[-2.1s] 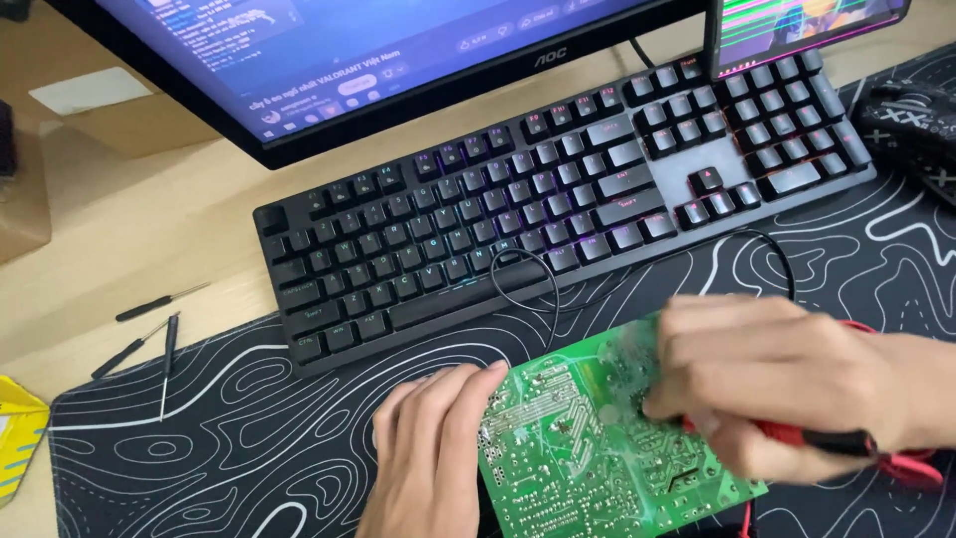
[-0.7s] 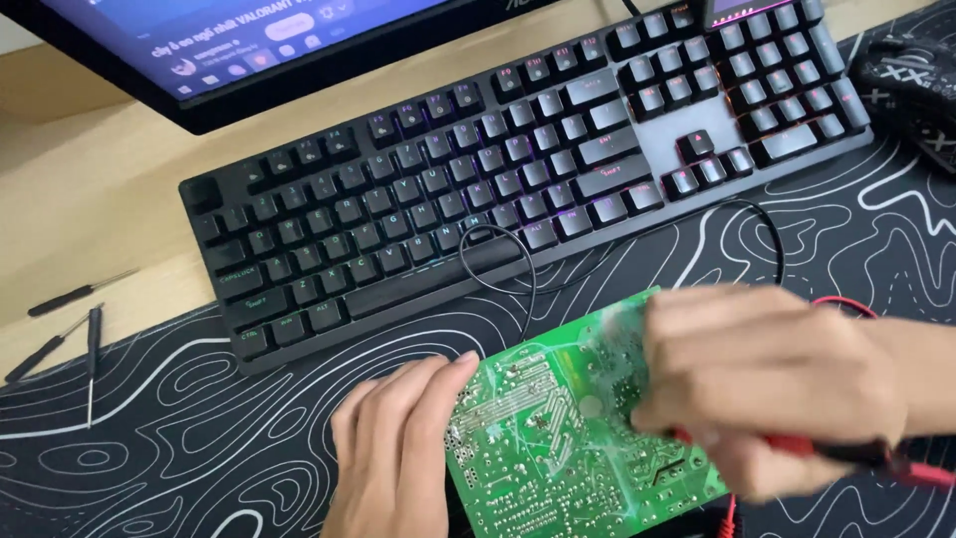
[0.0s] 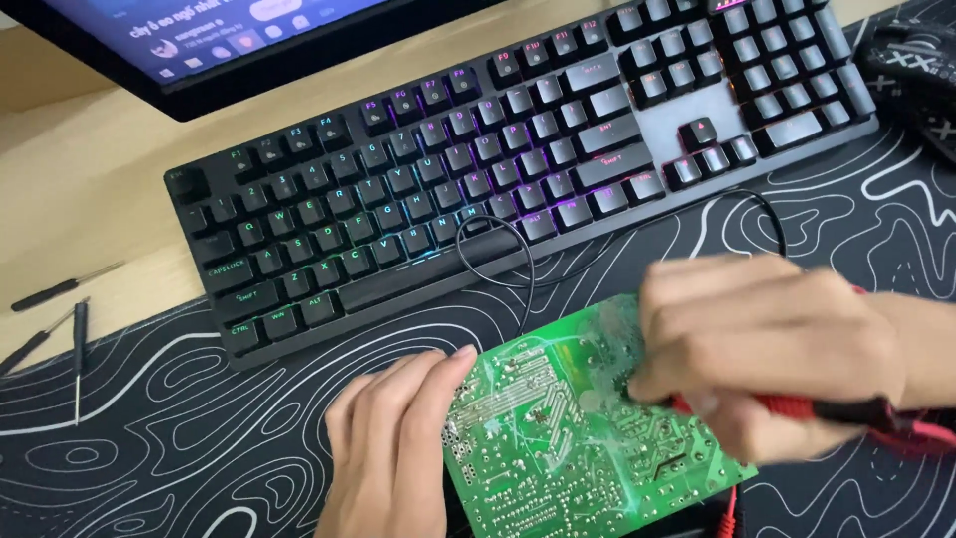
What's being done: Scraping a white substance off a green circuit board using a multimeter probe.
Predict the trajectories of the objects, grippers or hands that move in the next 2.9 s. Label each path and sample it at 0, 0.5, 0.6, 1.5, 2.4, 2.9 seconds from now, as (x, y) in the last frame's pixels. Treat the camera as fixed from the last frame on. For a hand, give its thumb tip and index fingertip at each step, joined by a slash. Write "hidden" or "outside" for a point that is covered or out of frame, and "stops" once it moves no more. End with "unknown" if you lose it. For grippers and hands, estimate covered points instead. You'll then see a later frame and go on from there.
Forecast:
red multimeter probe with black tape: (783, 407) (779, 382) (785, 406) (775, 373) (777, 433) (763, 418)
left hand: (512, 503)/(467, 352) (504, 497)/(466, 353) (512, 509)/(466, 352) (486, 473)/(470, 354) (490, 486)/(470, 354) (496, 495)/(468, 353)
right hand: (693, 355)/(660, 411) (693, 335)/(644, 387) (692, 351)/(649, 404) (690, 324)/(648, 376) (675, 388)/(635, 428) (665, 373)/(632, 417)

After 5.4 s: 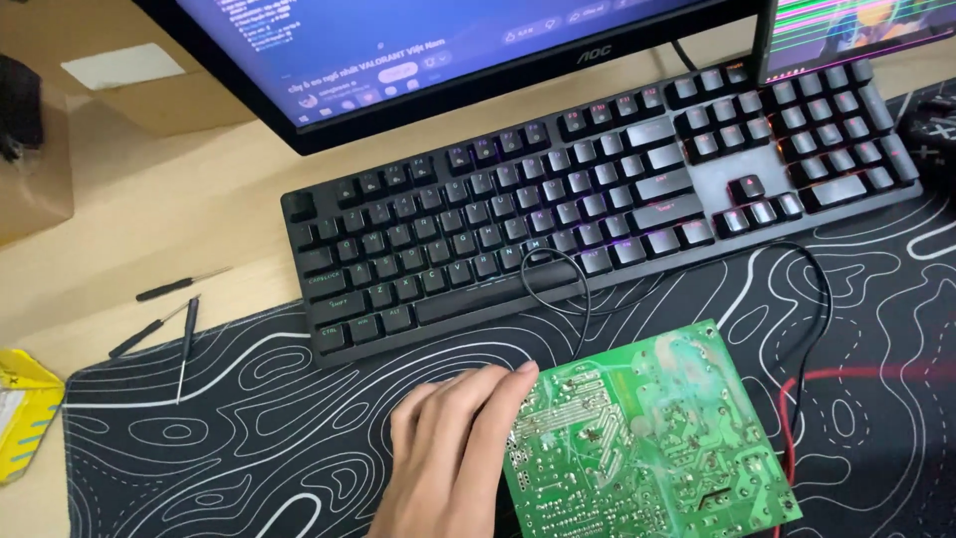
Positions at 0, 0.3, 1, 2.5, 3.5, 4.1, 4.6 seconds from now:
red multimeter probe with black tape: hidden hidden (793, 400) (803, 449) (802, 437) (814, 471) (818, 462)
left hand: outside/(531, 369) outside/(528, 368) (585, 530)/(534, 370) (586, 527)/(536, 376) (590, 523)/(539, 373) (582, 510)/(535, 372) outside/(534, 371)

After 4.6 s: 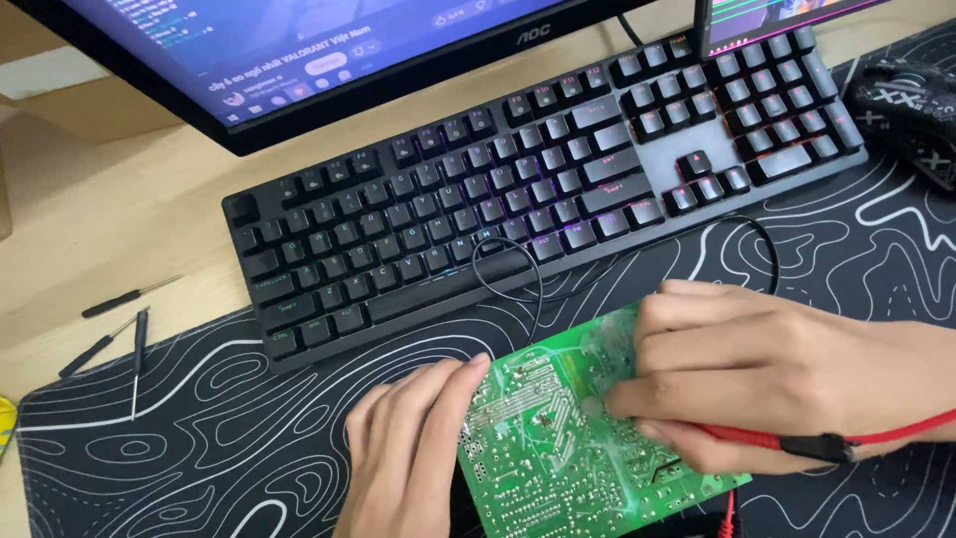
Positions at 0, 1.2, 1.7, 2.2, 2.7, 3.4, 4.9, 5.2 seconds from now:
red multimeter probe with black tape: (744, 436) (738, 407) (736, 402) (736, 397) (753, 427) (741, 402) (738, 424) (730, 400)
left hand: outside/(480, 362) outside/(482, 362) outside/(480, 362) (526, 525)/(482, 361) outside/(481, 364) outside/(481, 364) (470, 443)/(477, 365) (483, 423)/(489, 382)
right hand: (645, 423)/(609, 429) (640, 399)/(610, 409) (637, 392)/(603, 392) (634, 395)/(600, 395) (646, 415)/(617, 414) (643, 394)/(607, 398) (635, 414)/(602, 416) (620, 381)/(610, 395)

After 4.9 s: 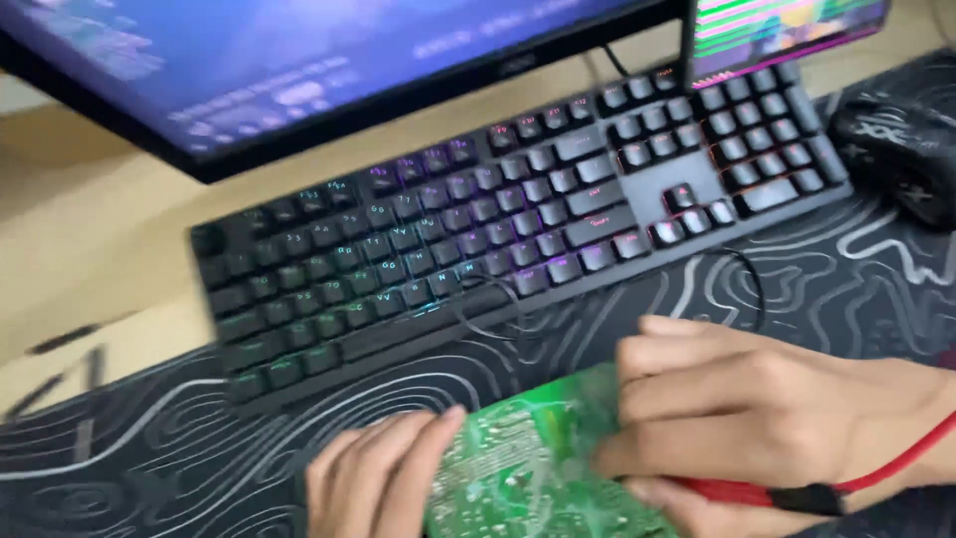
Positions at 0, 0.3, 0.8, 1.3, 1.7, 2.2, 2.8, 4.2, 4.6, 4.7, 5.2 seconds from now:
red multimeter probe with black tape: (732, 492) (723, 463) (751, 509) (742, 475) (748, 492) (745, 481) (737, 483) hidden (754, 471) stops
left hand: (449, 503)/(459, 409) (465, 473)/(472, 425) (456, 459)/(473, 424) (461, 452)/(475, 424) (454, 454)/(475, 423) (461, 462)/(472, 426) (462, 458)/(470, 429) (463, 448)/(469, 420) (462, 455)/(473, 423) stops
right hand: (623, 480)/(589, 474) (608, 439)/(598, 451) (635, 481)/(607, 471) (627, 446)/(598, 441) (634, 468)/(601, 463) (634, 448)/(602, 448) (629, 453)/(601, 454) unknown

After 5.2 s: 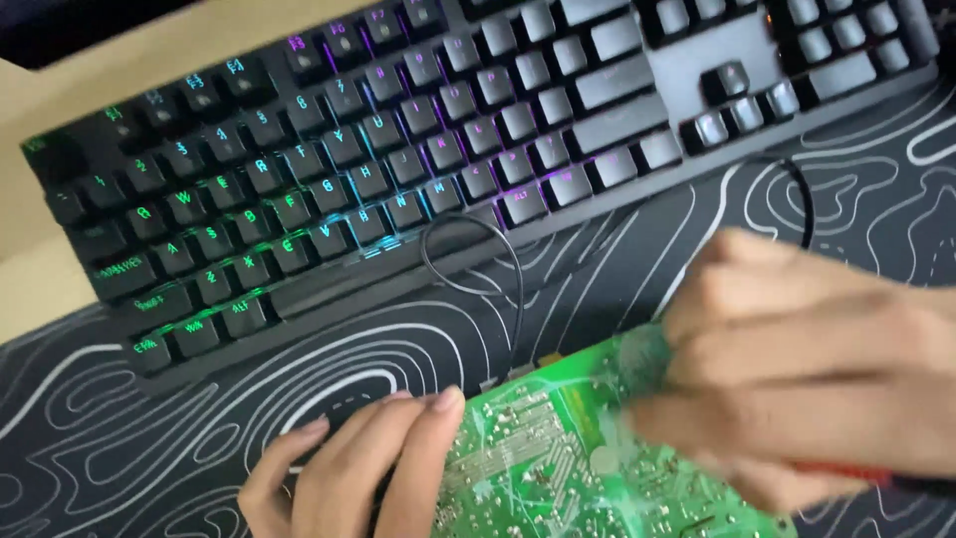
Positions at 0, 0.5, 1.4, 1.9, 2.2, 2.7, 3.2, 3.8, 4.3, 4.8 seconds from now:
red multimeter probe with black tape: (839, 471) (840, 489) (826, 481) (820, 474) (816, 469) (837, 426) (811, 421) (836, 422) (820, 436) (811, 426)
left hand: (433, 436)/(456, 392) (450, 473)/(456, 395) (444, 475)/(456, 393) (450, 482)/(453, 395) (454, 484)/(456, 392) (442, 468)/(462, 392) (446, 464)/(465, 392) (471, 488)/(458, 389) stops
right hand: (664, 374)/(622, 422) (675, 368)/(629, 432) (655, 394)/(608, 428) (661, 376)/(614, 424) (646, 393)/(610, 424) (651, 395)/(629, 421) (651, 418)/(623, 431) stops

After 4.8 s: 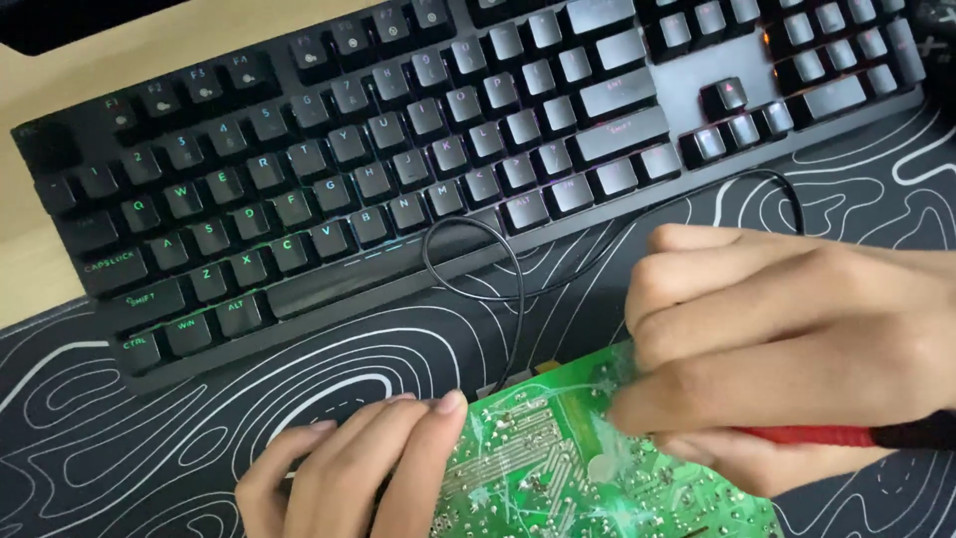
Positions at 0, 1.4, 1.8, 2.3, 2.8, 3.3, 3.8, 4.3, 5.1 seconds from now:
red multimeter probe with black tape: (814, 435) (833, 427) (843, 447) (861, 462) (846, 464) (823, 446) (845, 456) (838, 435) (857, 441)
left hand: (464, 490)/(455, 393) (437, 459)/(448, 394) (462, 480)/(448, 394) (450, 454)/(448, 395) (441, 454)/(441, 399) (455, 472)/(447, 396) (459, 502)/(451, 395) stops
right hand: (649, 425)/(616, 442) (693, 392)/(642, 452) (674, 388)/(628, 435) (691, 385)/(638, 423) (671, 386)/(648, 435) (660, 368)/(622, 435) (682, 384)/(634, 430) (657, 375)/(641, 424) (666, 385)/(640, 431)

